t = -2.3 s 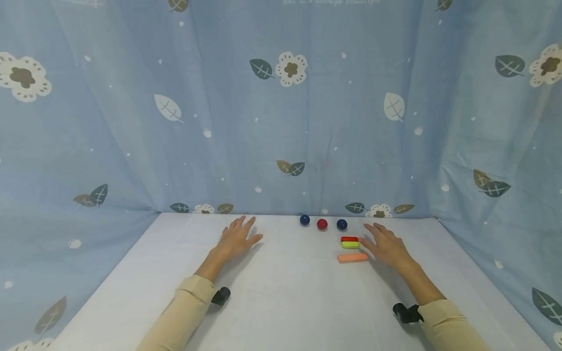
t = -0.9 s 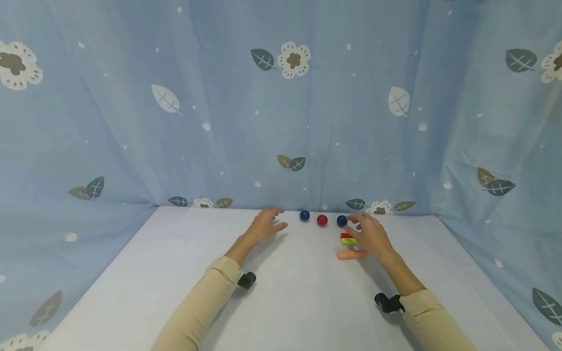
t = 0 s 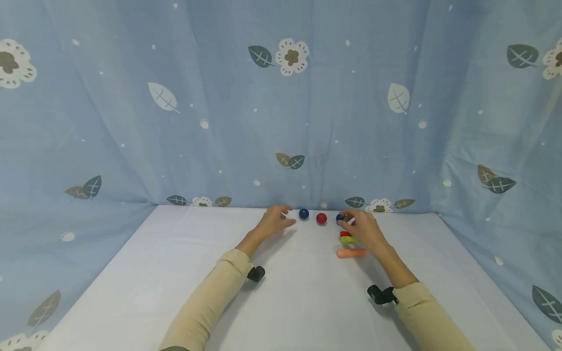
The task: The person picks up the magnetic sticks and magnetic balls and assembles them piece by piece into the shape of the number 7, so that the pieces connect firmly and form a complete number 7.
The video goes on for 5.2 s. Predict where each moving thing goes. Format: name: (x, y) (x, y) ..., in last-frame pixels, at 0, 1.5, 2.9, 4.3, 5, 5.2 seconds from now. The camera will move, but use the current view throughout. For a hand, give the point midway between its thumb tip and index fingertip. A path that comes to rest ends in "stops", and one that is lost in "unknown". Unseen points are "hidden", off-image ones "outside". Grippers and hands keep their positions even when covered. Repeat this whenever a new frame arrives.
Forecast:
blue magnetic ball: (304, 214) (304, 213) (304, 213) (289, 230) (280, 235) (278, 237)
left hand: (292, 216) (307, 213) (306, 215) (290, 233) (281, 238) (278, 239)
right hand: (340, 221) (326, 220) (323, 221) (320, 233) (316, 243) (315, 245)

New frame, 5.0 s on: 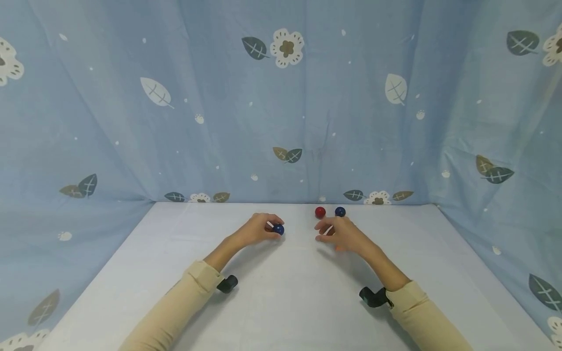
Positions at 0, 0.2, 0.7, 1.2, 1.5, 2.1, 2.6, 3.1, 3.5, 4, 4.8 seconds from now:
blue magnetic ball: (278, 230) (276, 232) (272, 235) stops
left hand: (279, 233) (277, 234) (272, 237) (270, 239) stops
right hand: (315, 237) (314, 239) (311, 244) (312, 250) (312, 252) (318, 254) (327, 252) (334, 245) (340, 240) (346, 235) (349, 230)

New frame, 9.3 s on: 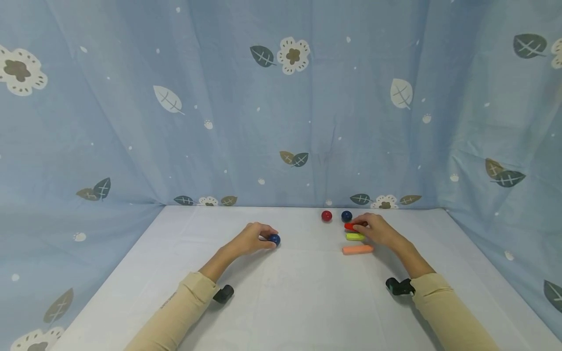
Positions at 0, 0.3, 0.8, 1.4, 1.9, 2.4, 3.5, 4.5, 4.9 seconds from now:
red magnetic stick: (353, 225) (351, 225) (342, 227) (334, 231) (327, 234) (324, 235) (317, 241) (303, 243) (296, 243)
right hand: (353, 228) (350, 228) (342, 231) (332, 235) (325, 237) (322, 239) (314, 244) (301, 244) (293, 245)

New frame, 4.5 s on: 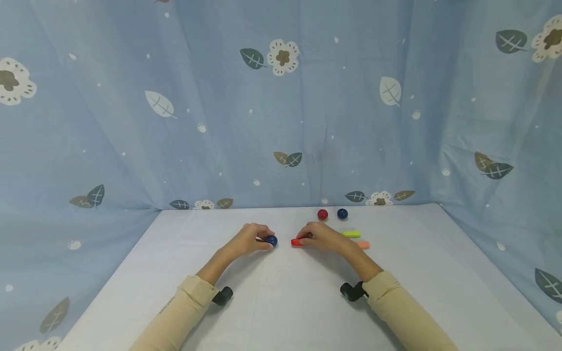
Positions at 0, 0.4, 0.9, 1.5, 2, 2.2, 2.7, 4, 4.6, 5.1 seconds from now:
red magnetic stick: (299, 242) (292, 243) (289, 241) stops
right hand: (297, 243) (290, 244) (286, 243) (283, 242) (283, 241) (283, 241) (287, 244) (298, 241) (323, 231) (339, 226)

